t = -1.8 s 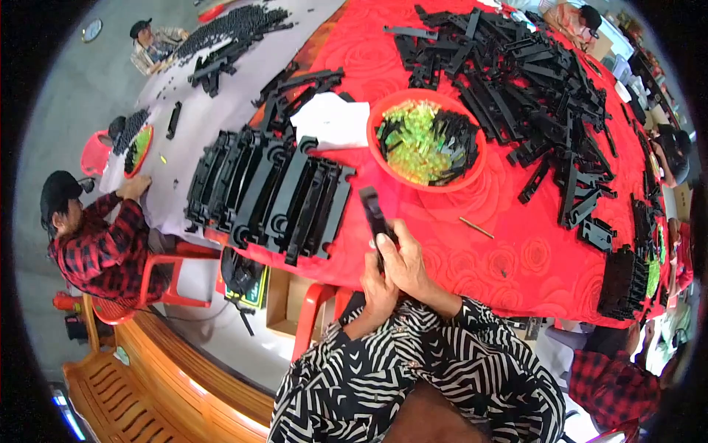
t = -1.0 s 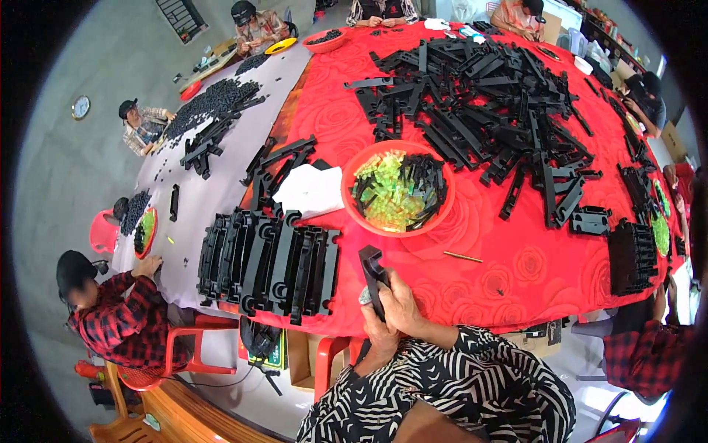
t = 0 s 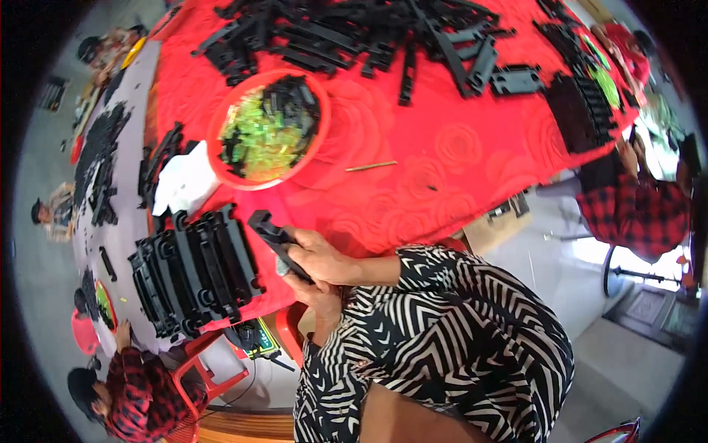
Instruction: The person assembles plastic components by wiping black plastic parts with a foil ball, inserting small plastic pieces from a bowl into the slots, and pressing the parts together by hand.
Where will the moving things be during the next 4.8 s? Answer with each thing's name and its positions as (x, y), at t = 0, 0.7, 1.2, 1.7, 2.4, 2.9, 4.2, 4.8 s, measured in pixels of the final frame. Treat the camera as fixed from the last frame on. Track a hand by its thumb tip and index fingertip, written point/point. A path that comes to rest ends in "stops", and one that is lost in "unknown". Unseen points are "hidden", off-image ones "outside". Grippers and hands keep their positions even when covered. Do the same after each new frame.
long black plastic housing: (281, 246) (288, 224) (289, 238) (344, 259) (353, 282) (333, 285) (347, 286) (319, 282)
left hand: (312, 265)/(284, 257) (316, 258)/(288, 247) (298, 266)/(303, 275) (336, 288)/(337, 285) (344, 301)/(339, 286) (319, 284)/(324, 278) (342, 290)/(340, 286) (318, 288)/(313, 270)
right hand: (285, 249)/(281, 255) (294, 228)/(286, 228) (325, 223)/(330, 197) (343, 284)/(338, 276) (356, 291)/(349, 281) (358, 271)/(340, 273) (351, 292)/(338, 283) (336, 278)/(331, 274)

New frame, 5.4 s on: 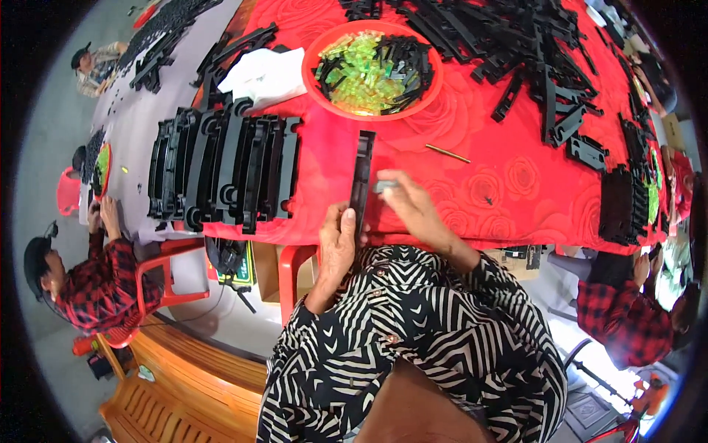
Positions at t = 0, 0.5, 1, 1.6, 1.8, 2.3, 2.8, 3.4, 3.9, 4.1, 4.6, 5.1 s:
long black plastic housing: (360, 190) (359, 210) (360, 216) (358, 219) (359, 219) (359, 220) (359, 219) (361, 222) (361, 222) (360, 222) (347, 212) (335, 205)
thin brass rod: (448, 153) (437, 147) (378, 185) (359, 202) (359, 202) (360, 205) (360, 203) (360, 205) (358, 206) (355, 208) (422, 160) (438, 148)
left hand: (353, 210)/(355, 207) (353, 233)/(358, 244) (354, 239)/(358, 250) (353, 236)/(358, 254) (354, 236)/(357, 256) (353, 237)/(360, 256) (353, 238)/(359, 257) (355, 239)/(361, 257) (357, 236)/(364, 254) (357, 234)/(365, 252) (344, 227)/(359, 245) (338, 221)/(333, 209)
right hand: (389, 189)/(386, 173) (438, 149)/(439, 142) (387, 139)/(370, 135) (365, 154)/(353, 154) (366, 154)/(353, 155) (364, 159)/(352, 161) (367, 156)/(354, 157) (362, 160)/(350, 163) (354, 161)/(342, 167) (347, 161)/(335, 168) (442, 117)/(432, 113) (447, 117)/(450, 103)

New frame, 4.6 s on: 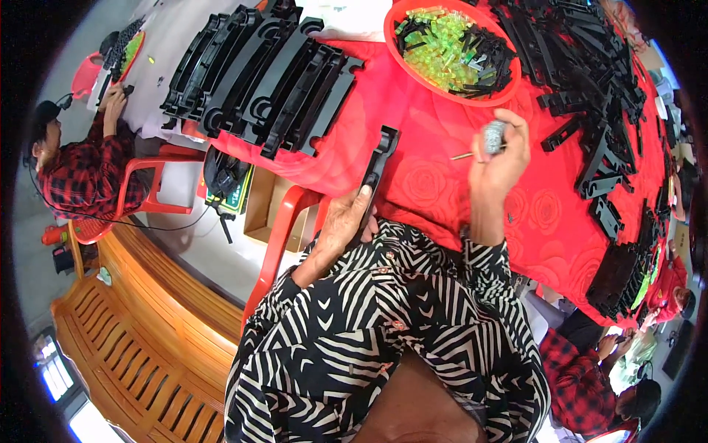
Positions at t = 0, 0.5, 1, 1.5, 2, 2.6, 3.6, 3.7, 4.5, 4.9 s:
long black plastic housing: (374, 175) (364, 165) (371, 159) (414, 167) (414, 170) (381, 157) (198, 74) (199, 72) (193, 75) (193, 75)
thin brass rod: (469, 155) (486, 151) (500, 148) stops
left hand: (367, 188)/(373, 212) (363, 180)/(361, 166) (368, 177)/(379, 151) (407, 193)/(416, 168) (408, 195)/(413, 174) (361, 186)/(348, 164) (205, 80)/(185, 68) (204, 80)/(183, 68) (393, 167)/(378, 176) (395, 167)/(380, 176)
right hand: (507, 124)/(500, 116) (504, 127)/(513, 116) (437, 139)/(431, 127) (455, 106)/(416, 110) (447, 112)/(415, 119) (460, 118)/(447, 108) (422, 159)/(414, 155) (423, 159)/(414, 156) (535, 90)/(543, 85) (522, 80)/(535, 79)

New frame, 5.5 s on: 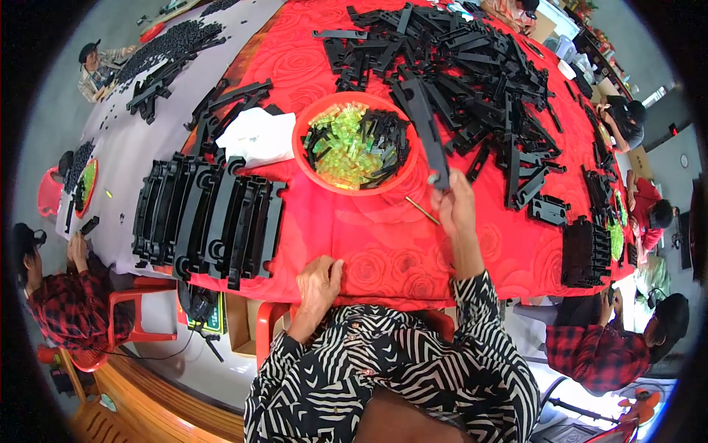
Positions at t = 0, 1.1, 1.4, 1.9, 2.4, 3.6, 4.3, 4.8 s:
long black plastic housing: (426, 131) (320, 240) (328, 241) (320, 240) (328, 244) (325, 250) (327, 255) (326, 257)
small yellow-green vial: hidden hidden hidden hidden (333, 218) (323, 253) (329, 259) (327, 260)
left hand: (341, 261)/(332, 268) (323, 261)/(321, 260) (328, 264)/(326, 263) (321, 262)/(320, 252) (329, 266)/(327, 256) (334, 272)/(329, 255) (337, 273)/(333, 262) (338, 272)/(333, 263)
right hand: (454, 173)/(445, 172) (386, 202)/(381, 199) (364, 154)/(370, 146) (357, 154)/(363, 145) (340, 206)/(340, 201) (326, 243)/(326, 238) (334, 249)/(328, 239) (333, 251)/(329, 241)

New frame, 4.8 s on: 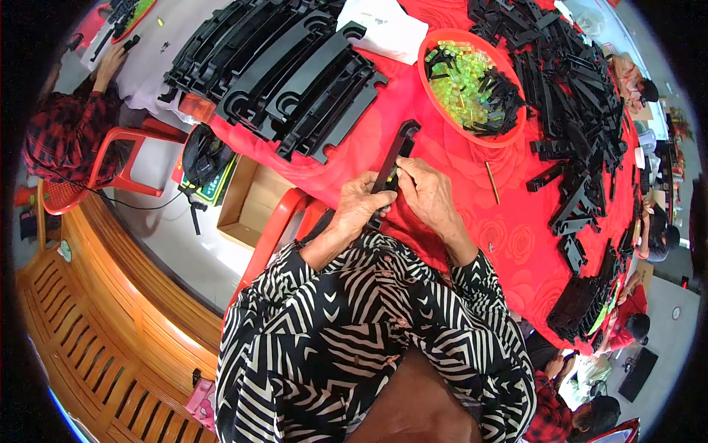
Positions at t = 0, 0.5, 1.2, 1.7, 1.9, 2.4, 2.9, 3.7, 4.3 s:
long black plastic housing: (389, 174) (393, 171) (391, 172) (389, 168) (398, 168) (424, 190) (420, 198) (412, 195) (412, 197)
small yellow-green vial: (391, 177) (395, 169) (392, 169) (389, 169) (398, 170) (417, 200) hidden hidden hidden
left hand: (394, 194)/(391, 183) (396, 190)/(393, 184) (395, 194)/(391, 186) (388, 193)/(389, 182) (393, 198)/(397, 179) (408, 216)/(409, 209) (407, 208)/(404, 206) (397, 211)/(397, 206) (395, 214)/(395, 217)
right hand: (403, 172)/(401, 159) (411, 176)/(408, 156) (407, 189)/(399, 167) (435, 176)/(432, 160) (428, 179)/(430, 160) (495, 142)/(458, 123) (463, 150)/(435, 148) (453, 149)/(431, 149) (458, 149)/(443, 144)

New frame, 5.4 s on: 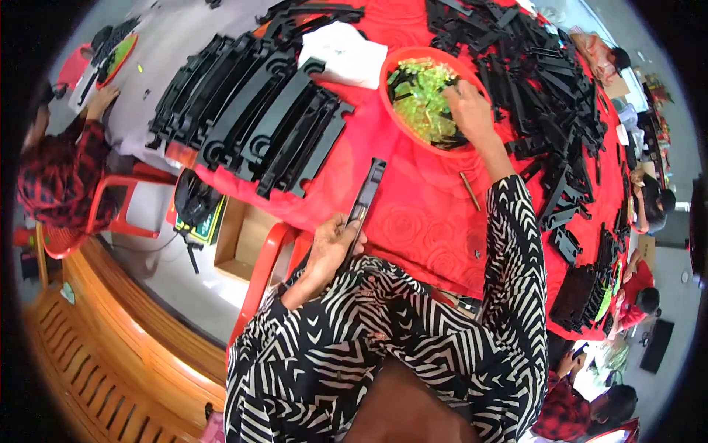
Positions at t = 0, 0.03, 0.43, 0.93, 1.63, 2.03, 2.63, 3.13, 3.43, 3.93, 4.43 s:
long black plastic housing: (361, 210) (360, 212) (359, 207) (342, 196) (361, 198) (373, 202) (371, 204) stops
small black plastic insert: hidden hidden (459, 118) (378, 190) (380, 203) (378, 203) (368, 213) stops
left hand: (358, 226)/(360, 232) (357, 224)/(359, 230) (356, 219)/(360, 223) (365, 213)/(354, 205) (367, 222)/(363, 207) (368, 229)/(371, 214) (364, 231)/(371, 222) (365, 229)/(371, 224) (365, 228)/(371, 224) (366, 229)/(371, 227) (368, 226)/(373, 229)
right hand: (452, 100)/(449, 94) (452, 99)/(450, 94) (457, 104)/(457, 104) (388, 178)/(384, 182) (390, 191)/(392, 191) (388, 188)/(391, 187) (376, 199)/(380, 199) stops

